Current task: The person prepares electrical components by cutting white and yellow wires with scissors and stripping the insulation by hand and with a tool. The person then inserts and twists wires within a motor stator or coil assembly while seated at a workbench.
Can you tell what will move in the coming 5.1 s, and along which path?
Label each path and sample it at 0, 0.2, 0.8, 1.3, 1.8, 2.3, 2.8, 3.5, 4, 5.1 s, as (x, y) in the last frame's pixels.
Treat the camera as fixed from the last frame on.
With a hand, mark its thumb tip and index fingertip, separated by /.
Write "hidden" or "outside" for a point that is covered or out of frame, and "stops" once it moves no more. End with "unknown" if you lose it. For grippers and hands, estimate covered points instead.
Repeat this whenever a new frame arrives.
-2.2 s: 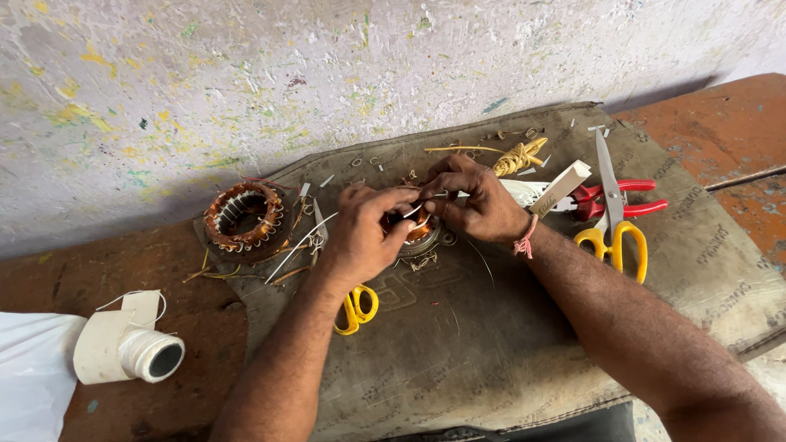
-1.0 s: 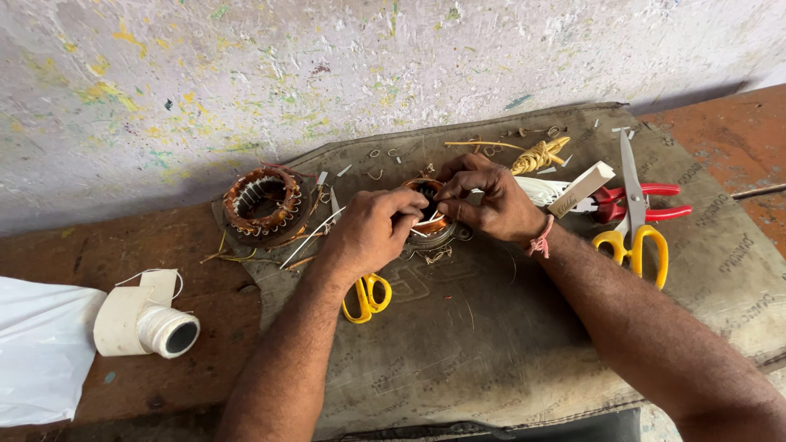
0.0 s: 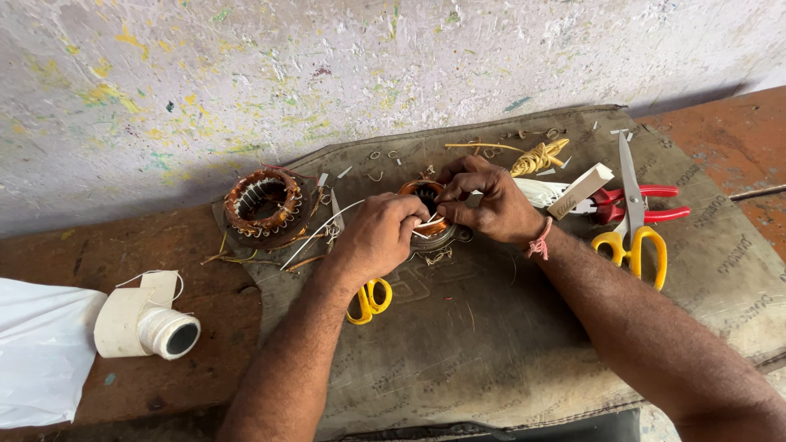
large yellow-handled scissors: (634, 220) (634, 220) (634, 220) (634, 220) (634, 220) (634, 220) (634, 220) (634, 220) (641, 222) (663, 213)
long white wire sleeve: (324, 225) (324, 225) (324, 225) (324, 225) (324, 225) (324, 225) (324, 225) (324, 225) (338, 226) (347, 189)
left hand: (415, 217)/(424, 216) (414, 224)/(421, 220) (433, 244)/(425, 227) (419, 248)/(425, 224) (427, 233)/(423, 222) (430, 234)/(425, 225) outside (511, 352)/(500, 336) (301, 275)/(291, 272) (305, 242)/(288, 230)
right hand: (443, 216)/(445, 206) (442, 215)/(445, 207) (444, 216)/(447, 207) (456, 214)/(447, 212) (458, 217)/(444, 207) (468, 198)/(454, 171) (469, 187)/(462, 169) (478, 181)/(478, 167) (601, 276)/(629, 268) (660, 276)/(690, 225)

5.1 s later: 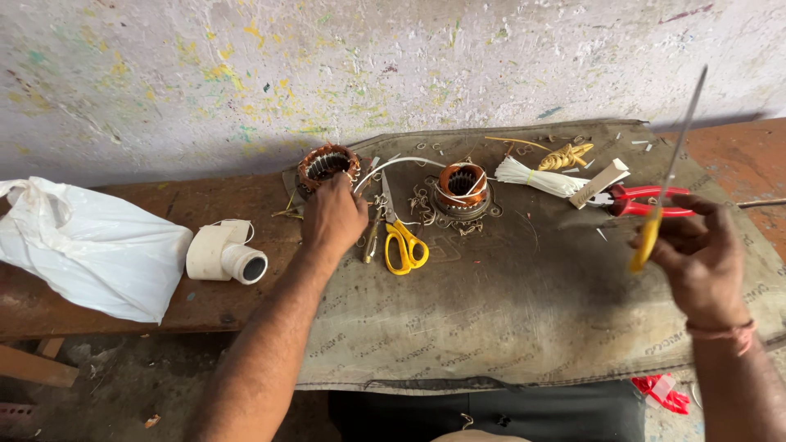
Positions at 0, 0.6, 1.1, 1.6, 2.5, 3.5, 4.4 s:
large yellow-handled scissors: (660, 203) (439, 229) (436, 225) (442, 222) (442, 225) (454, 225) (451, 224)
long white wire sleeve: (398, 160) (434, 122) (437, 121) (444, 121) (446, 129) (436, 133) (436, 133)
left hand: (360, 199)/(347, 188) (383, 143)/(380, 143) (396, 151)/(393, 133) (412, 144)/(409, 134) (401, 144)/(401, 139) (387, 148)/(387, 144) (404, 213)/(404, 210)
right hand: (647, 236)/(675, 201) (460, 268)/(446, 233) (454, 266)/(443, 227) (457, 259)/(447, 224) (459, 261)/(446, 230) (467, 251)/(457, 226) (467, 256)/(455, 228)

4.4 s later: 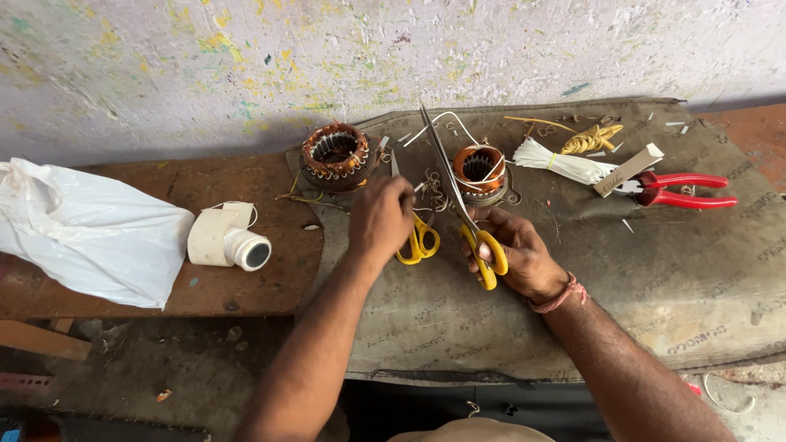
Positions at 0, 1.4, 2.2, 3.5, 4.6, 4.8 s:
long white wire sleeve: (447, 114) (447, 119) (448, 127) (446, 124) (442, 134) (444, 134)
left hand: (412, 199)/(412, 197) (412, 130)/(409, 127) (411, 140)/(409, 137) (404, 144)/(403, 140) (417, 141)/(417, 140) (415, 143)/(413, 141)
right hand: (479, 249)/(467, 217) (471, 255)/(462, 218) (465, 258)/(457, 221) (481, 244)/(469, 217) (473, 256)/(461, 222) (470, 256)/(460, 222)

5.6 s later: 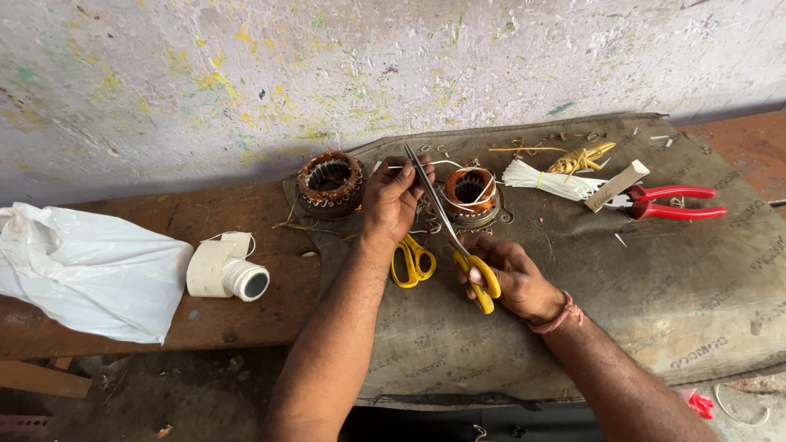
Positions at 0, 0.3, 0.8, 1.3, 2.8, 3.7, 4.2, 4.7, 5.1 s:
large yellow-handled scissors: (452, 237) (453, 237) (461, 227) (459, 234) (454, 227) (609, 185) stops
left hand: (409, 167)/(409, 162) (401, 156)/(402, 154) (400, 156)/(400, 154) (406, 198)/(404, 190) (415, 162)/(418, 159) (417, 164)/(416, 157) (466, 193)/(458, 171) (472, 187)/(465, 161) (488, 197)/(493, 183)
right hand: (470, 274)/(456, 245) (472, 274)/(457, 247) (495, 245)/(462, 240) (482, 259)/(460, 239) (481, 252)/(462, 251) (609, 211)/(622, 198) (521, 210)/(525, 191) (509, 152)/(507, 152) (522, 134)/(527, 129)

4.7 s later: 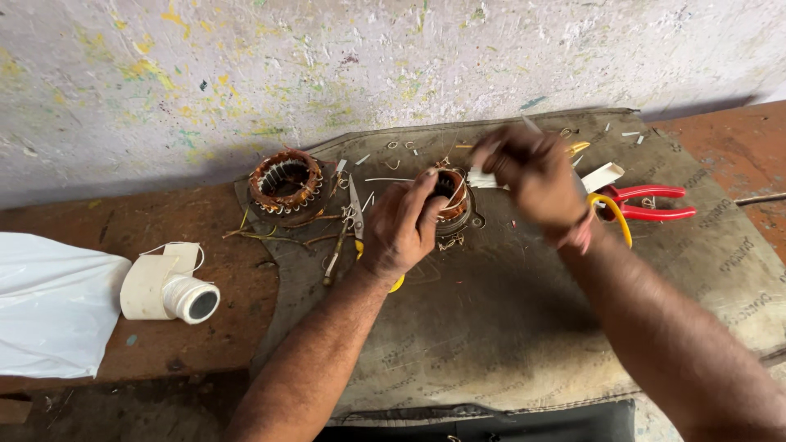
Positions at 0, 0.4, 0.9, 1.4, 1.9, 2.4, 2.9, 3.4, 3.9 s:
thin white-sleeved lead wire: (456, 193) hidden hidden hidden hidden (451, 191) (463, 164) (466, 171) (466, 170)
left hand: (442, 198)/(433, 171) (459, 208)/(465, 192) (469, 208)/(465, 207) (486, 181)/(480, 175) (478, 199)/(475, 190) (449, 164)/(455, 162) (461, 178)/(453, 185) (466, 185)/(454, 195) (466, 185)/(456, 194)
right hand: (482, 158)/(480, 158) (495, 134)/(501, 129) (501, 132)/(505, 127) (493, 137)/(499, 133) (492, 145)/(496, 144) (489, 160)/(492, 150) (503, 147)/(504, 138) (505, 139)/(506, 134) (506, 138)/(508, 135)

